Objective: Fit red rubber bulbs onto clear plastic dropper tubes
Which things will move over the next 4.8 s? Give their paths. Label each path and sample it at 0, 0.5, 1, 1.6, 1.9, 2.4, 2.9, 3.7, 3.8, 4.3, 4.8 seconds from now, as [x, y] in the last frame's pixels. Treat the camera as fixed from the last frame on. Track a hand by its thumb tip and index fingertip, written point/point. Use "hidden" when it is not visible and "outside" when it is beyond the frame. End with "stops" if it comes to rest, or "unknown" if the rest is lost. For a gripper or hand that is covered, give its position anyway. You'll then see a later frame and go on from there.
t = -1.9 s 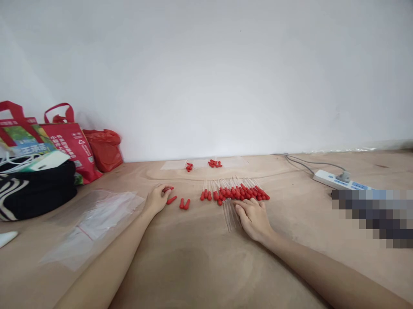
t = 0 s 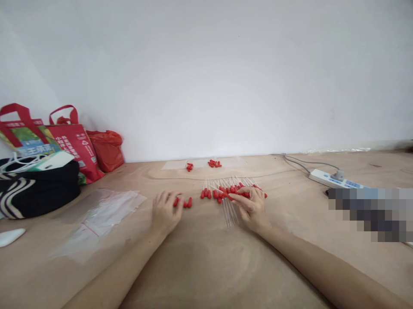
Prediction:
red rubber bulb: [228, 197] [225, 214] [224, 220] [246, 201] [256, 200] [260, 203] stops
clear dropper tube: [219, 191] [215, 214] [216, 219] [205, 204] [209, 209] [211, 214] stops
red rubber bulb: hidden hidden hidden hidden hidden [216, 195] [220, 190] [210, 212] [211, 213] [212, 222] [211, 223]
clear dropper tube: hidden hidden hidden hidden hidden hidden hidden [224, 211] [224, 213] [222, 221] [222, 222]
left hand: [178, 197]/[177, 194] [211, 214]/[212, 216] [212, 219]/[212, 222] [199, 213]/[207, 203] [205, 211]/[210, 212] [218, 220]/[217, 209] [228, 190]/[219, 192] [205, 213]/[206, 211] [206, 214]/[207, 212] [211, 221]/[208, 226] [207, 221]/[206, 228]
right hand: [236, 198]/[230, 193] [226, 223]/[223, 212] [226, 221]/[226, 223] [252, 206]/[243, 201] [260, 204]/[258, 204] [257, 205]/[260, 207] [264, 192]/[265, 199] [229, 215]/[224, 206] [230, 213]/[225, 209] [230, 219]/[230, 220] [231, 220]/[231, 221]

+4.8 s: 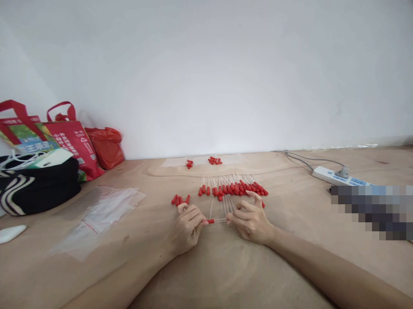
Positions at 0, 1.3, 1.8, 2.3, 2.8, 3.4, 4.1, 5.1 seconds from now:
red rubber bulb: [210, 221] [171, 197] [176, 194] hidden hidden hidden hidden hidden
clear dropper tube: [221, 221] [229, 210] hidden hidden hidden hidden hidden hidden
red rubber bulb: [200, 192] [200, 192] [200, 192] [199, 190] [203, 208] [213, 214] [213, 220] [192, 192]
clear dropper tube: hidden [201, 183] [201, 183] [201, 182] [216, 208] [224, 213] [223, 218] [239, 208]
left hand: [206, 220]/[205, 227] [181, 194]/[176, 194] [183, 192]/[180, 191] [201, 191]/[197, 194] [197, 209]/[198, 208] [214, 219]/[215, 207] [212, 218]/[212, 222] [194, 193]/[192, 191]
right hand: [230, 219]/[229, 220] [231, 212]/[232, 205] [234, 206]/[233, 200] [237, 204]/[234, 199] [236, 208]/[234, 189] [230, 213]/[225, 211] [232, 217]/[229, 219] [243, 207]/[239, 203]

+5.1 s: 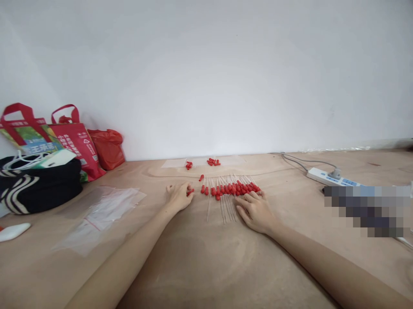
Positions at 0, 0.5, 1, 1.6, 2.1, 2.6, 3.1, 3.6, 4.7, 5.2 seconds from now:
red rubber bulb: hidden hidden [206, 190] [207, 190] [207, 199] [213, 210] [215, 216] [201, 210] hidden hidden
clear dropper tube: hidden hidden hidden hidden [217, 192] [225, 211] [223, 216] [238, 209] hidden hidden
left hand: [193, 192]/[191, 191] [208, 191]/[203, 192] [207, 192]/[204, 189] [208, 192]/[206, 191] [201, 203]/[203, 201] [212, 215]/[217, 206] [214, 215]/[214, 219] [204, 210]/[206, 213] [210, 196]/[206, 194] [212, 192]/[209, 194]
right hand: [239, 206]/[235, 202] [238, 209]/[234, 203] [240, 202]/[238, 199] [236, 194]/[236, 196] [233, 203]/[232, 188] [227, 213]/[224, 211] [228, 217]/[228, 220] [238, 209]/[237, 211] [242, 203]/[240, 204] [245, 197]/[245, 203]

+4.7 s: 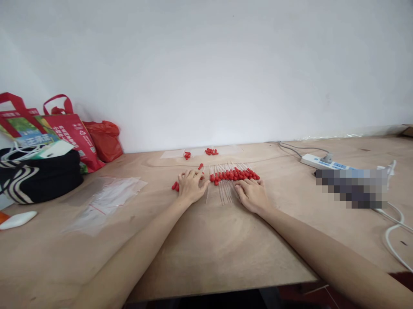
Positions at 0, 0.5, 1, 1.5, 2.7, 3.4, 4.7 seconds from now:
red rubber bulb: [212, 179] [211, 176] [206, 195] [210, 197] [180, 181] hidden hidden
clear dropper tube: hidden hidden [218, 194] [217, 197] [229, 189] hidden hidden
red rubber bulb: hidden hidden [201, 176] [201, 176] [201, 176] [201, 176] [204, 195]
left hand: [208, 181]/[204, 180] [209, 178]/[207, 180] [202, 197]/[203, 196] [211, 199]/[216, 193] [182, 184]/[183, 176] [193, 180]/[190, 179] [205, 196]/[204, 196]
right hand: [238, 186]/[237, 188] [240, 181]/[241, 187] [222, 199]/[218, 189] [221, 197]/[217, 196] [232, 186]/[229, 185] [211, 200]/[215, 195] [219, 197]/[217, 194]

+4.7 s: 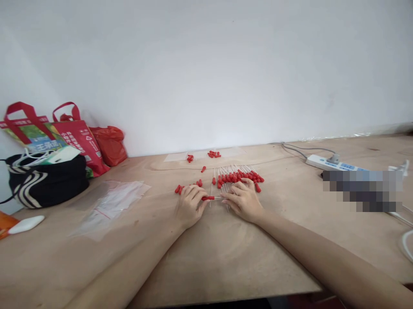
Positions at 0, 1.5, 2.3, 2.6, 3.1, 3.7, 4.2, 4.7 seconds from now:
red rubber bulb: [208, 198] [183, 180] hidden hidden hidden hidden hidden hidden
red rubber bulb: [214, 181] [214, 181] [214, 181] [213, 181] [208, 185] [201, 191] [210, 197] [211, 202]
clear dropper tube: [214, 173] [214, 173] [214, 173] [213, 176] [213, 181] [212, 187] [218, 197] [219, 201]
left hand: [209, 198]/[208, 199] [183, 183]/[183, 177] [196, 184]/[193, 183] [215, 178]/[209, 182] [209, 174]/[206, 178] [199, 193]/[200, 194] [208, 198]/[208, 200] [211, 202]/[214, 200]
right hand: [224, 200]/[221, 196] [222, 193]/[218, 190] [228, 185]/[229, 187] [246, 184]/[246, 191] [231, 218]/[228, 188] [228, 199]/[229, 179] [223, 197]/[220, 194] [226, 198]/[223, 201]

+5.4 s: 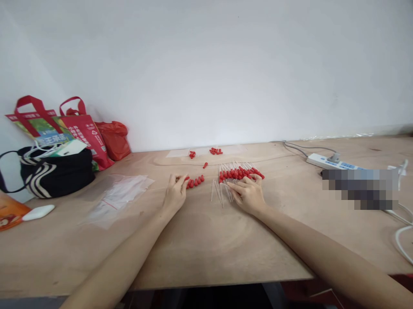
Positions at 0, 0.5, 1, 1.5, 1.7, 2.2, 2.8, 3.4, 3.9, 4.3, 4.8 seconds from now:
red rubber bulb: [187, 179] [177, 181] [179, 179] hidden hidden hidden hidden hidden hidden hidden hidden
red rubber bulb: hidden [221, 180] [221, 180] [221, 180] [221, 180] [217, 176] [210, 193] [214, 195] [213, 199] [213, 199] [190, 183]
clear dropper tube: hidden hidden hidden hidden hidden hidden [219, 190] [220, 194] [220, 198] [220, 198] [221, 189]
left hand: [186, 181]/[189, 175] [179, 181]/[179, 180] [182, 178]/[184, 176] [192, 179]/[192, 178] [218, 182]/[213, 181] [214, 178]/[211, 181] [206, 196]/[208, 193] [216, 199]/[218, 190] [214, 198]/[216, 198] [212, 198]/[215, 199] [192, 186]/[196, 183]
right hand: [232, 188]/[228, 186] [229, 191]/[225, 192] [225, 193]/[225, 193] [229, 185]/[227, 182] [242, 177]/[239, 177] [242, 179]/[238, 180] [223, 195]/[218, 184] [222, 196]/[220, 194] [222, 197]/[222, 198] [223, 198]/[223, 199] [226, 191]/[225, 190]

